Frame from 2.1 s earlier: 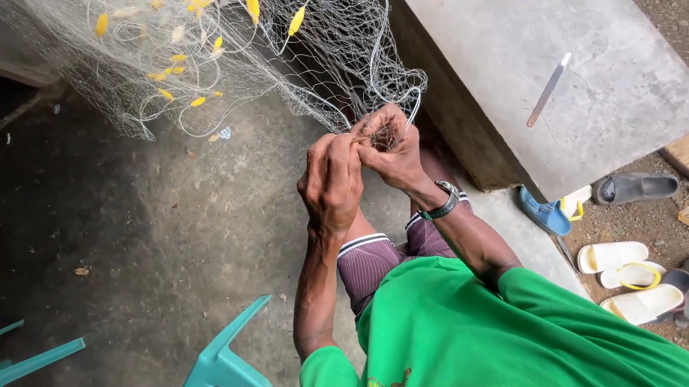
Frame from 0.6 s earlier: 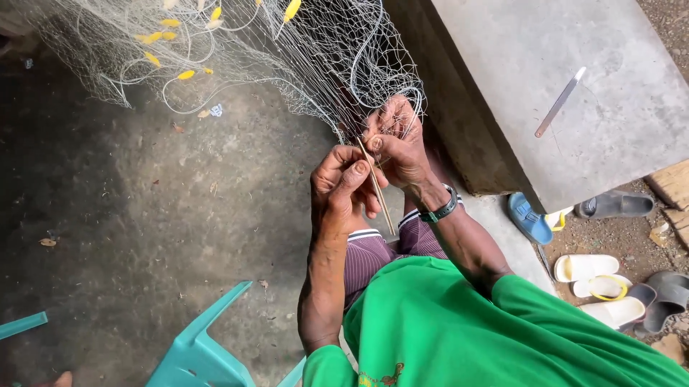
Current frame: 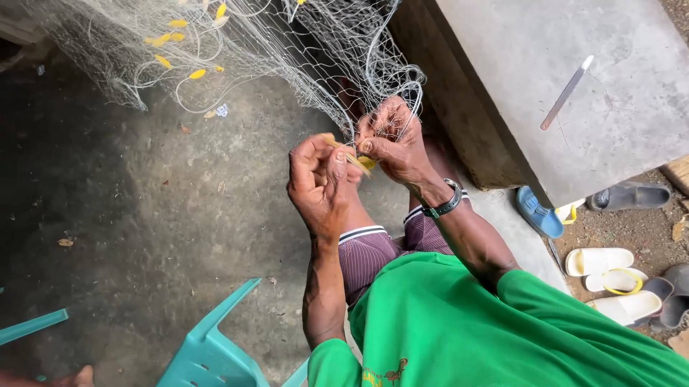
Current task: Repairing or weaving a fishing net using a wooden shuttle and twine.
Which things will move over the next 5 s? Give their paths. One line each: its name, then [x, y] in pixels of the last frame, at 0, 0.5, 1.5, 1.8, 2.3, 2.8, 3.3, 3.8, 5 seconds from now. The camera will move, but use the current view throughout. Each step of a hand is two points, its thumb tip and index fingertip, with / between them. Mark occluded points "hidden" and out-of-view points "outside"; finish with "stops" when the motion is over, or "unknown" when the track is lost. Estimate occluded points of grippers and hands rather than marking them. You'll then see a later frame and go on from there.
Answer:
white fishing net with yellow floats: [296, 48] [288, 50] [297, 17] [291, 15] [301, 14] [301, 23] [295, 24] [283, 32] [254, 31]
wooden netting shuttle with twine: [349, 156] [109, 98] [350, 108] [351, 115] [363, 121] [373, 126] [384, 131] hidden hidden
left hand: [334, 152]/[333, 147] [65, 92]/[78, 86] [341, 116]/[342, 113] [347, 124]/[338, 110] [363, 268]/[352, 247] [409, 187]/[414, 176] [378, 138]/[380, 129] [361, 171]/[360, 158] [414, 230]/[416, 220]
right hand: [359, 142]/[378, 124] [357, 145]/[376, 129] [384, 129]/[403, 114] [383, 129]/[402, 114] [388, 115]/[406, 98] [396, 124]/[417, 101] [395, 134]/[414, 107] [393, 133]/[409, 108] [379, 127]/[368, 98]

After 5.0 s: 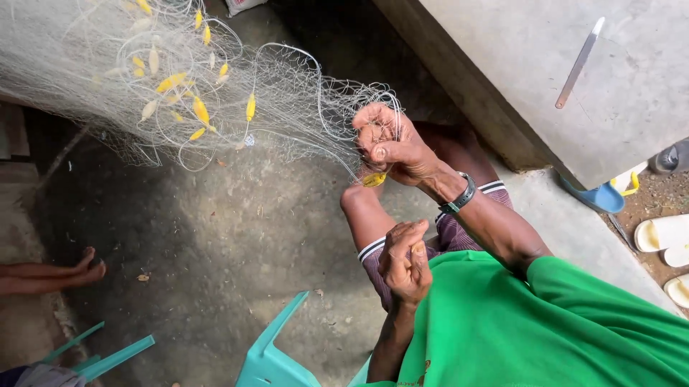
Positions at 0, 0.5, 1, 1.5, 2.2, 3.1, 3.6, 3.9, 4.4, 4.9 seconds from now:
white fishing net with yellow floats: [242, 95] [245, 94] [246, 77] [251, 79] stops
wooden netting shuttle with twine: hidden [422, 239] [419, 262] [455, 262] hidden [329, 155] [307, 170] [330, 155] [328, 154] [394, 244]
left hand: [420, 246]/[423, 236] [417, 242]/[422, 236] [416, 265]/[418, 249] [434, 263]/[447, 249] [335, 160]/[336, 147] [332, 160]/[329, 148] [296, 180]/[300, 173] [324, 168]/[324, 157] [333, 165]/[318, 148] [375, 256]/[385, 242]
right hand: [370, 154]/[358, 126] [361, 164]/[352, 153] [375, 148]/[377, 140] [371, 143]/[377, 136] [354, 146]/[358, 143] [326, 157]/[344, 151] [341, 143]/[346, 142] [344, 146]/[345, 143] [334, 151]/[337, 152] [340, 148]/[344, 145]

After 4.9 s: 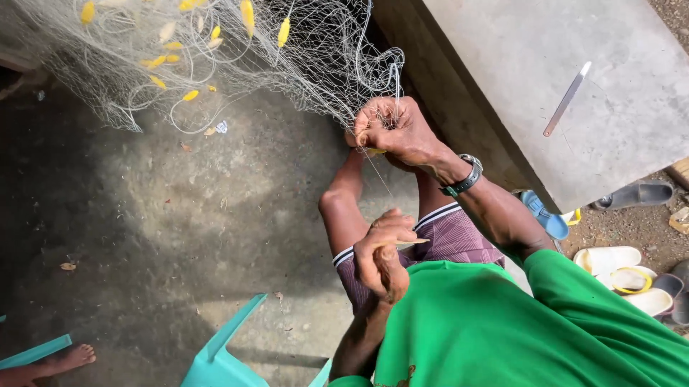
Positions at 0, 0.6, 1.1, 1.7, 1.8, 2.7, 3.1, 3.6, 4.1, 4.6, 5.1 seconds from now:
white fishing net with yellow floats: [269, 54] [259, 67] [275, 51] [286, 40] [309, 33] [363, 14] [321, 29] [307, 30] [307, 56] [307, 64] [306, 63]
wooden netting shuttle with twine: [405, 242] [380, 238] [391, 208] [370, 214] [353, 187] [375, 145] [391, 115] hidden hidden hidden hidden
thin flat metal knife: [567, 99] [567, 99] [567, 99] [567, 99] [567, 99] [536, 89] [471, 154] [365, 199] hidden hidden hidden
left hand: [385, 252]/[394, 239] [367, 228]/[380, 225] [378, 201]/[386, 201] [341, 209]/[352, 200] [331, 196]/[343, 182] [545, 126]/[508, 87] [468, 173]/[464, 173] [352, 209]/[361, 200] [397, 159]/[371, 146] [361, 161]/[369, 161] [362, 164]/[367, 171]
right hand: [353, 139]/[356, 136] [356, 134]/[359, 132] [371, 134]/[368, 132] [395, 101]/[380, 111] [398, 108]/[382, 109] [381, 125]/[370, 123] [424, 96]/[411, 101] [411, 102]/[400, 109] [408, 123]/[399, 129] [398, 135]/[391, 138] [382, 160]/[389, 150]

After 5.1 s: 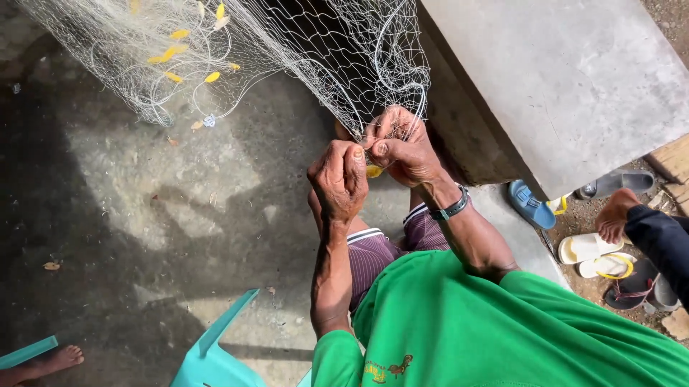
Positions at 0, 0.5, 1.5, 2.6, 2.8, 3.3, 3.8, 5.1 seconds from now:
white fishing net with yellow floats: [296, 45] [287, 26] [262, 46] [291, 21] [292, 15] outside outside outside
thin flat metal knife: hidden hidden hidden hidden hidden hidden [649, 209] [673, 75]
left hand: [355, 149]/[360, 157] [383, 159]/[399, 166] [377, 134]/[395, 133] [398, 120]/[405, 136] [401, 121]/[404, 138] [505, 174]/[501, 182] [564, 200]/[562, 202] [634, 107]/[631, 109]
right hand: [375, 146]/[381, 137] [423, 100]/[435, 94] [426, 127]/[437, 128] [452, 122]/[434, 112] [453, 111]/[437, 102] [494, 12]/[501, 1] [510, 2]/outside [473, 51]/[469, 50]

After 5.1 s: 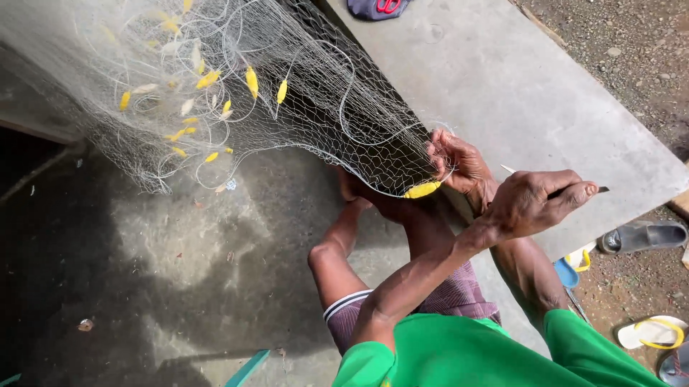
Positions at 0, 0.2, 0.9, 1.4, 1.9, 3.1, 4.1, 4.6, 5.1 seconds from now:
white fishing net with yellow floats: [269, 99] [259, 107] [260, 104] [263, 95] [243, 110] [280, 92] [267, 120] [273, 119] [282, 114]
wooden netting shuttle with twine: [510, 171] hidden hidden hidden [551, 202] hidden [526, 175] stops
thin flat metal knife: [571, 192] [583, 205] [531, 194] [513, 213] [501, 218] [510, 165] hidden hidden hidden
left hand: [590, 193]/[592, 191] [597, 204]/[598, 204] [619, 208]/[594, 204] [587, 226]/[572, 230] [593, 239]/[570, 236] [598, 165]/[579, 160] [344, 174]/[346, 179] [336, 180]/[346, 188] [344, 182]/[350, 193]
right hand: [440, 140]/[436, 139] [424, 143]/[421, 141] [411, 127]/[411, 125] [390, 124]/[381, 135] [333, 148]/[323, 151] [395, 117]/[388, 120] [369, 155]/[363, 155] [365, 164]/[359, 162] [366, 166]/[362, 165]

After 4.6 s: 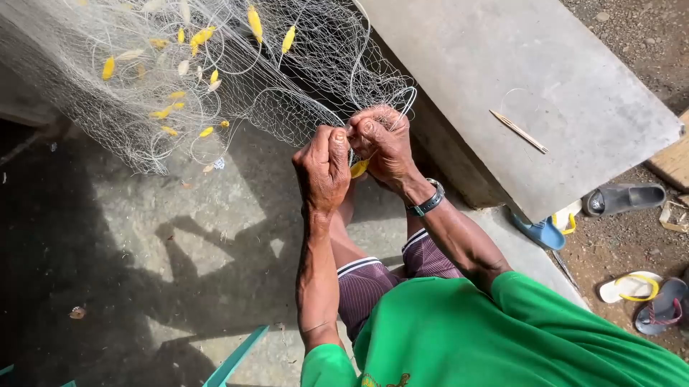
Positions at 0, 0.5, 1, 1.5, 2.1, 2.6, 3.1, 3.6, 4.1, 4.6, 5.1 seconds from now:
white fishing net with yellow floats: [264, 70] [273, 65] [300, 40] [323, 33] [247, 51] [215, 87] [216, 104] [204, 113] [210, 111] [233, 103] [231, 102]
wooden netting shuttle with twine: [519, 131] [519, 131] [519, 131] [530, 130] [408, 188] [296, 241] [295, 189] [282, 180] [242, 237] [237, 270] [231, 276]
thin flat metal knife: hidden hidden [397, 214] [473, 78] stops
left hand: [335, 132]/[344, 143] [343, 136]/[348, 150] [407, 165]/[408, 173] [510, 122]/[530, 103] [418, 209]/[422, 199] [301, 248]/[302, 240] [288, 201]/[290, 192] [297, 182]/[271, 169] [255, 238]/[251, 221] [244, 278]/[235, 263] [237, 283]/[225, 274]
right hand: [362, 120]/[356, 119] [363, 124]/[358, 123] [390, 73]/[379, 77] [369, 117]/[375, 112] [402, 85]/[396, 87] [352, 140]/[350, 139] [345, 162]/[343, 160] [322, 183]/[321, 176] [337, 169]/[334, 169] [338, 168]/[336, 162] [326, 174]/[334, 163]

